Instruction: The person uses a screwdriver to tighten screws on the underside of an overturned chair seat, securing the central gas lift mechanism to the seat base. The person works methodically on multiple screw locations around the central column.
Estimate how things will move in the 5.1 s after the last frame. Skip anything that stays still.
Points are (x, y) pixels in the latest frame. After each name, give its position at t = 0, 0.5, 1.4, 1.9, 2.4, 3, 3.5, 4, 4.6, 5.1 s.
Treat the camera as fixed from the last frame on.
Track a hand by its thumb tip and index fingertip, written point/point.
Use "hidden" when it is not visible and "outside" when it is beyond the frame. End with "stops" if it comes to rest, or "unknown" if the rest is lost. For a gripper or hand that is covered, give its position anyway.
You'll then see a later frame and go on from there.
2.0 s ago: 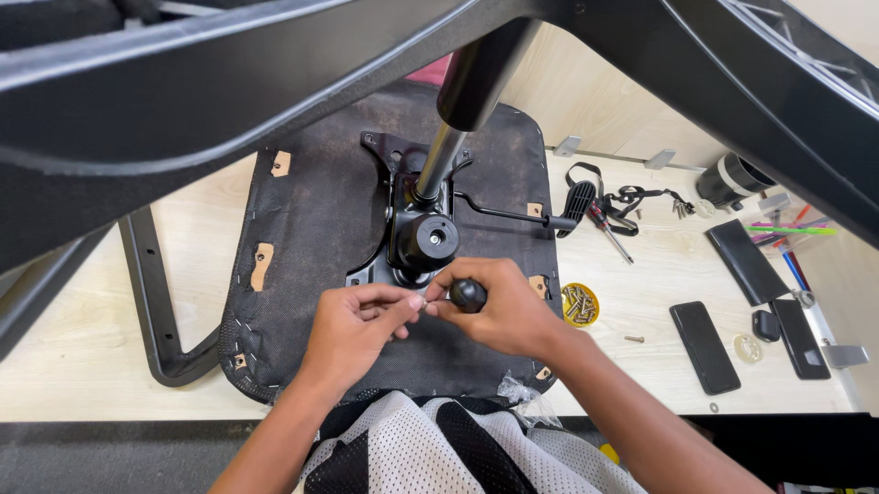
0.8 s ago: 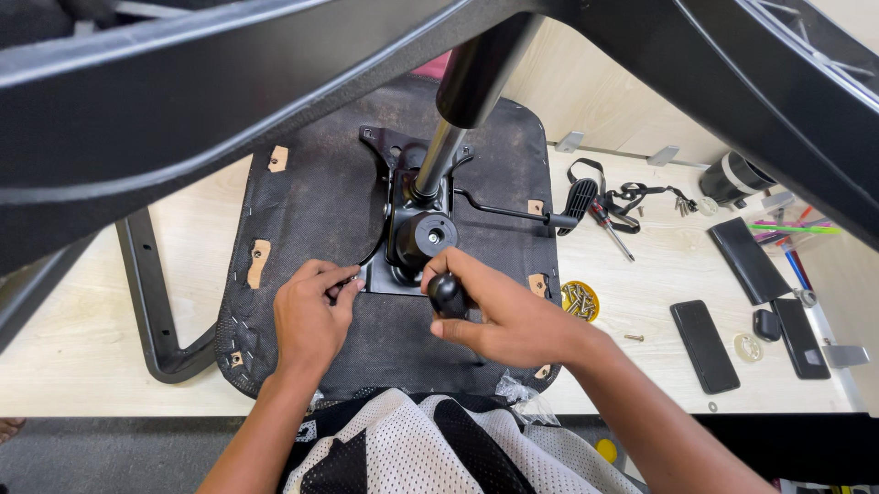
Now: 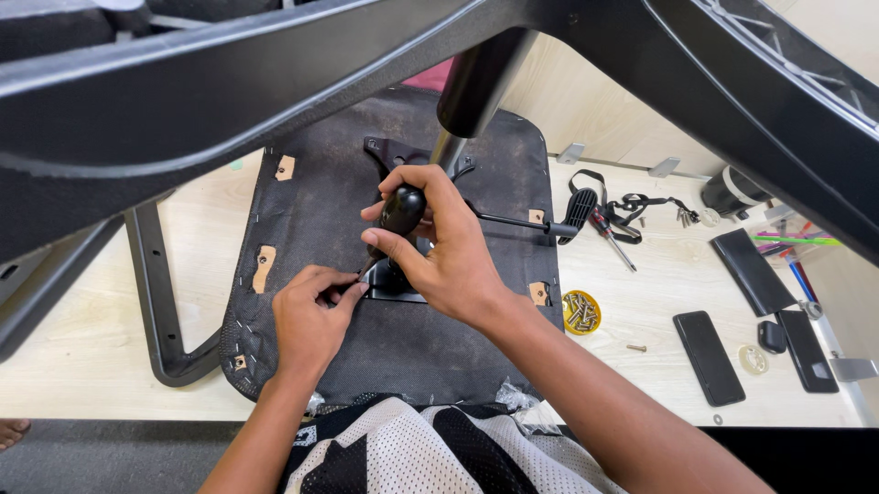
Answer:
black-handled screwdriver: (397, 222) (382, 219) (345, 225) (350, 231) (343, 219) (351, 219) (364, 207) (354, 218) (359, 208) (359, 212)
right hand: (370, 237)/(388, 189) (357, 238)/(365, 189) (322, 255)/(324, 203) (360, 240)/(310, 207) (330, 253)/(321, 192) (372, 213)/(318, 187) (339, 222)/(360, 177) (354, 238)/(338, 195) (328, 213)/(377, 198) (351, 229)/(349, 183)

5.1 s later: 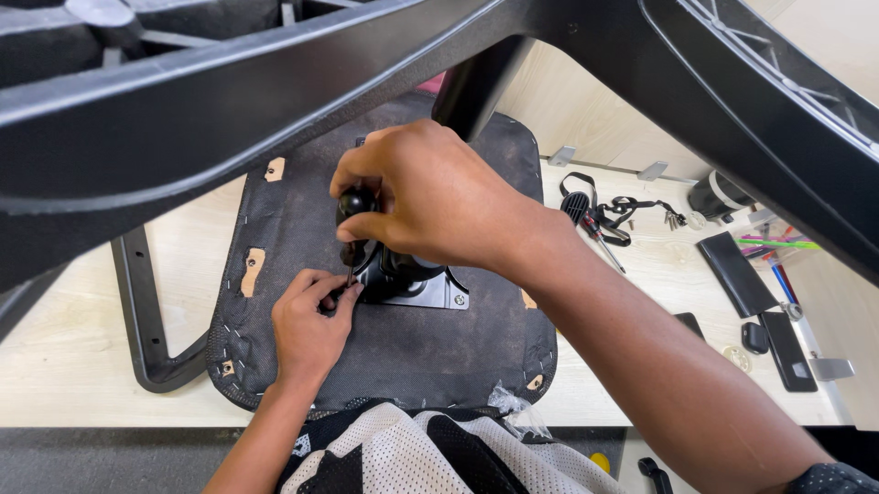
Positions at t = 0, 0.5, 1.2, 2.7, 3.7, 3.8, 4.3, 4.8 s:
right hand: (345, 238)/(344, 190) (319, 232)/(325, 198) (317, 239)/(376, 208) (350, 228)/(351, 189) (340, 219)/(385, 181) (341, 224)/(375, 187) (338, 237)/(355, 191) (369, 217)/(330, 201)

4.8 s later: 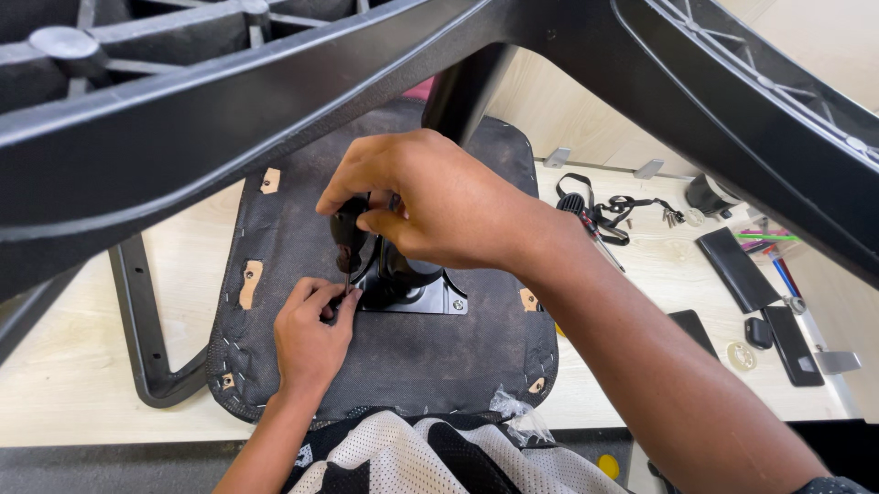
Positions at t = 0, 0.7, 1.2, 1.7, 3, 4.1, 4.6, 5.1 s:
right hand: (363, 225)/(324, 209) (351, 232)/(326, 208) (321, 250)/(377, 204) (341, 249)/(335, 210) (349, 241)/(311, 213) (342, 257)/(356, 221) (349, 250)/(315, 229) (317, 261)/(343, 213)

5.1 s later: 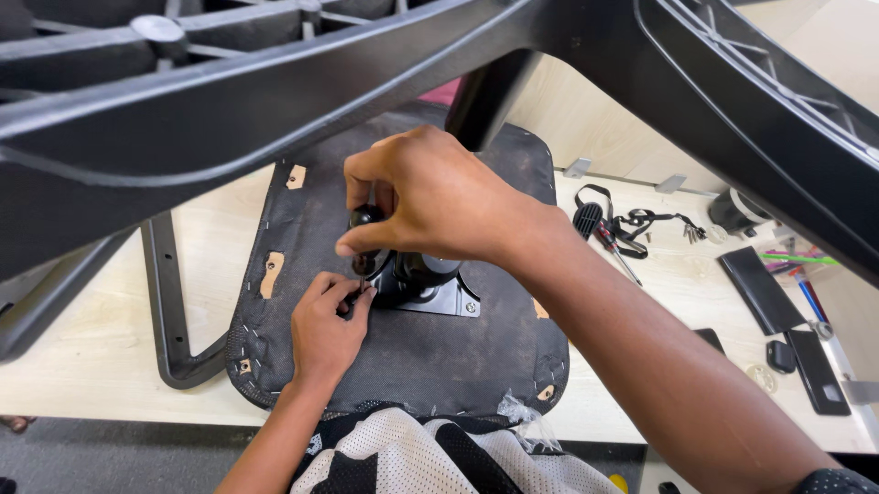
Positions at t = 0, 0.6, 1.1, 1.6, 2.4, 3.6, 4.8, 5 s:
black star-shaped chair base: (552, 25) (552, 25) (552, 25) (559, 36) (552, 34) (551, 43) stops
left hand: (370, 291)/(360, 286) (370, 293)/(360, 288) (334, 268)/(338, 248) (359, 238)/(306, 129) (297, 119)/(339, 120) (369, 293)/(367, 280) stops
right hand: (345, 253)/(371, 209) (389, 247)/(353, 212) (361, 247)/(389, 213) (351, 244)/(393, 209) (358, 236)/(391, 208) (385, 245)/(347, 207) (354, 242)/(405, 216) (348, 230)/(415, 218)

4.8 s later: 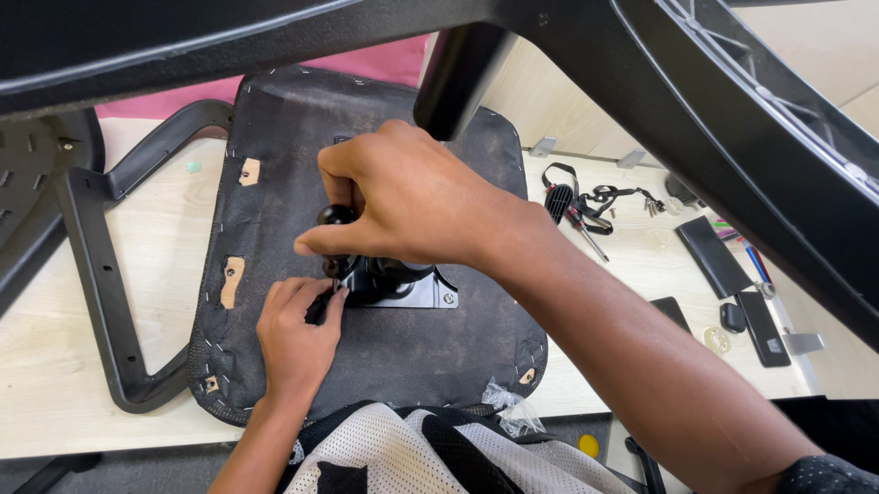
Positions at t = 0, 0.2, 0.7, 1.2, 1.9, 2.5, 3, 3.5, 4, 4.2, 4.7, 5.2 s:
right hand: (312, 246)/(367, 212) (304, 233)/(379, 212) (331, 255)/(343, 217) (325, 235)/(304, 199) (313, 242)/(375, 202) (337, 220)/(313, 184) (278, 243)/(283, 199) (309, 243)/(356, 205) (344, 244)/(311, 209) (338, 252)/(357, 217) (319, 242)/(337, 197) (318, 252)/(371, 214)

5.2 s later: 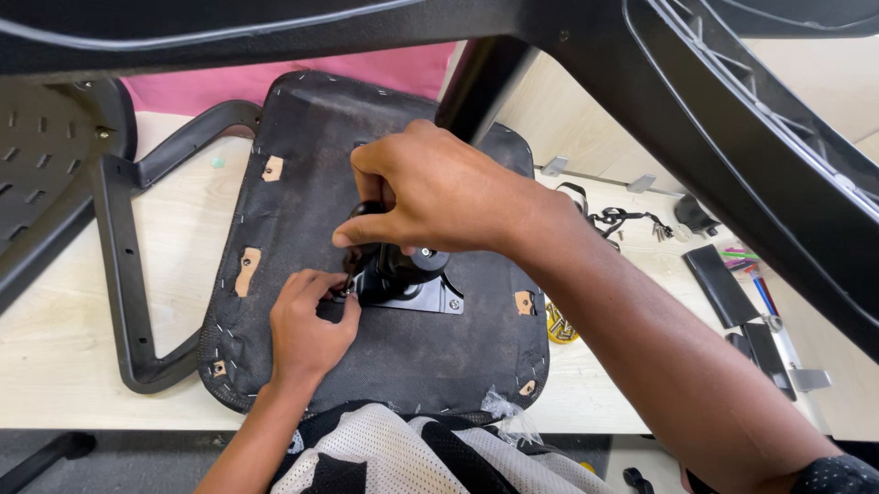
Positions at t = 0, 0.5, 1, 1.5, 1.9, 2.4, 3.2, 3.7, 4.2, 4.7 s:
black-handled screwdriver: (363, 231) (352, 232) (363, 245) (372, 238) (369, 249) (375, 225) (356, 251) (367, 247) (363, 255) (363, 247)
right hand: (345, 240)/(396, 209) (367, 253)/(329, 212) (339, 240)/(409, 222) (391, 242)/(352, 212) (363, 225)/(419, 209) (384, 240)/(373, 197) (331, 218)/(414, 249) (379, 239)/(410, 219) (353, 234)/(413, 230) (359, 244)/(406, 224)

